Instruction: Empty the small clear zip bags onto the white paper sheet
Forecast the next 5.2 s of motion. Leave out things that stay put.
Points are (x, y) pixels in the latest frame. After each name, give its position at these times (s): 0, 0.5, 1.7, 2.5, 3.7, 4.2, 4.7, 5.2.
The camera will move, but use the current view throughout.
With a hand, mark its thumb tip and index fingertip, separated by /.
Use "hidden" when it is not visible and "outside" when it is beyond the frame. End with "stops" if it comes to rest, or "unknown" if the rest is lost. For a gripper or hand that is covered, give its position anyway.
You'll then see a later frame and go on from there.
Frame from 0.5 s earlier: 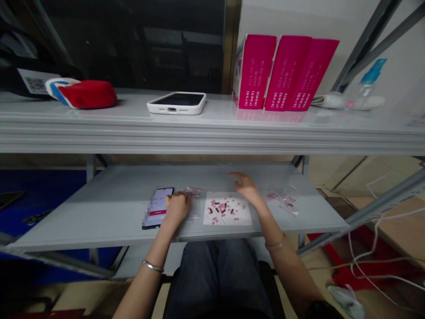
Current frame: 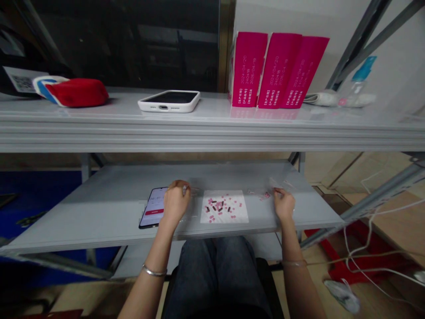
small clear zip bag: (270, 191) (240, 201) (226, 223) (224, 223) (233, 210) (236, 206) (231, 207) (252, 206)
left hand: (188, 188)/(190, 186) (228, 201)/(230, 210) (234, 212)/(229, 231) (230, 214)/(225, 223) (228, 219)/(235, 204) (213, 208)/(216, 203) (225, 216)/(225, 210) (224, 222)/(217, 221)
right hand: (276, 192)/(273, 189) (256, 198)/(253, 195) (232, 211)/(228, 222) (231, 215)/(225, 222) (240, 205)/(230, 205) (237, 209)/(242, 197) (222, 217)/(240, 199) (254, 206)/(262, 203)

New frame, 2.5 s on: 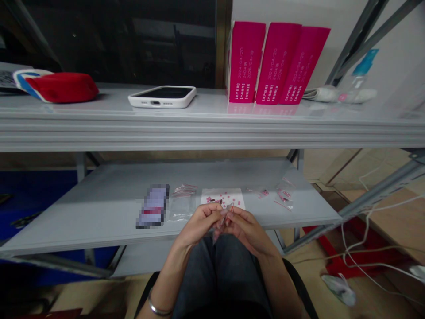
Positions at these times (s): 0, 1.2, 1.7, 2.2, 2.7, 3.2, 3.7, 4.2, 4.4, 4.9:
small clear zip bag: (222, 222) (231, 209) (234, 205) (229, 205) (250, 204) (251, 202) (251, 201) (251, 202) (252, 201) (235, 203)
left hand: (228, 213)/(223, 222) (226, 218)/(233, 202) (211, 207)/(214, 202) (223, 215)/(224, 208) (222, 220)/(216, 220) (220, 219)/(219, 213) (216, 217)/(215, 212) (213, 213)/(222, 209) (212, 211)/(220, 206) (220, 211)/(217, 199)
right hand: (229, 214)/(222, 220) (239, 203)/(228, 203) (235, 208)/(240, 196) (220, 216)/(238, 197) (253, 204)/(260, 200) (249, 203)/(258, 199) (248, 202)/(256, 197) (247, 204)/(257, 199) (247, 205)/(255, 199) (239, 202)/(233, 195)

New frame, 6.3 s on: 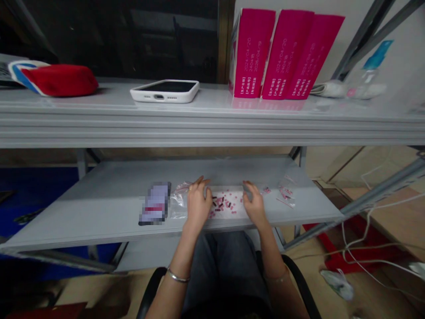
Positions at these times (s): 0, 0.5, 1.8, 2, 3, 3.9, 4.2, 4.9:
small clear zip bag: (286, 195) (276, 207) (253, 215) (249, 217) (236, 214) (245, 211) stops
left hand: (207, 188)/(210, 181) (268, 220)/(275, 210) (253, 215)/(259, 214) (246, 213)/(249, 217) (230, 205)/(233, 207) (238, 216)/(247, 210) (237, 217)/(246, 220) (238, 218)/(243, 210)
right hand: (246, 193)/(243, 182) (277, 209)/(273, 205) (255, 212)/(249, 216) (249, 213)/(245, 221) (232, 221)/(233, 231) (249, 205)/(239, 205) (253, 202)/(243, 201) (254, 202)/(245, 200)

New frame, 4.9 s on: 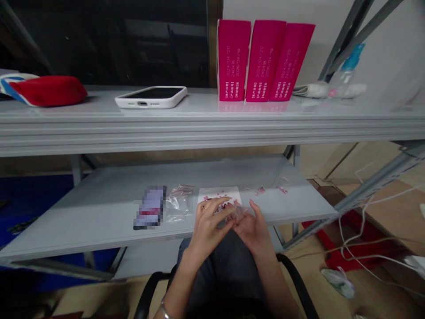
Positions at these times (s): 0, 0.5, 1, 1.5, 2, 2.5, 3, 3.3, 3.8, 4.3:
small clear zip bag: (238, 214) (233, 209) (232, 206) (232, 208) (231, 208) (240, 204) (244, 203) (245, 204) (239, 204) (187, 203)
left hand: (232, 219)/(236, 210) (230, 218)/(234, 205) (226, 207)/(229, 204) (221, 208)/(223, 205) (225, 214)/(225, 207) (219, 221)/(219, 214) (215, 219)/(217, 212) (214, 218)/(218, 212) (229, 214)/(223, 199) (183, 194)/(187, 191)
right hand: (247, 202)/(239, 201) (248, 194)/(240, 196) (241, 197)/(239, 195) (236, 203)/(246, 188) (224, 217)/(239, 185) (241, 200)/(259, 184) (252, 198)/(258, 193) (253, 197)/(257, 194) (248, 194)/(243, 195) (218, 209)/(217, 203)

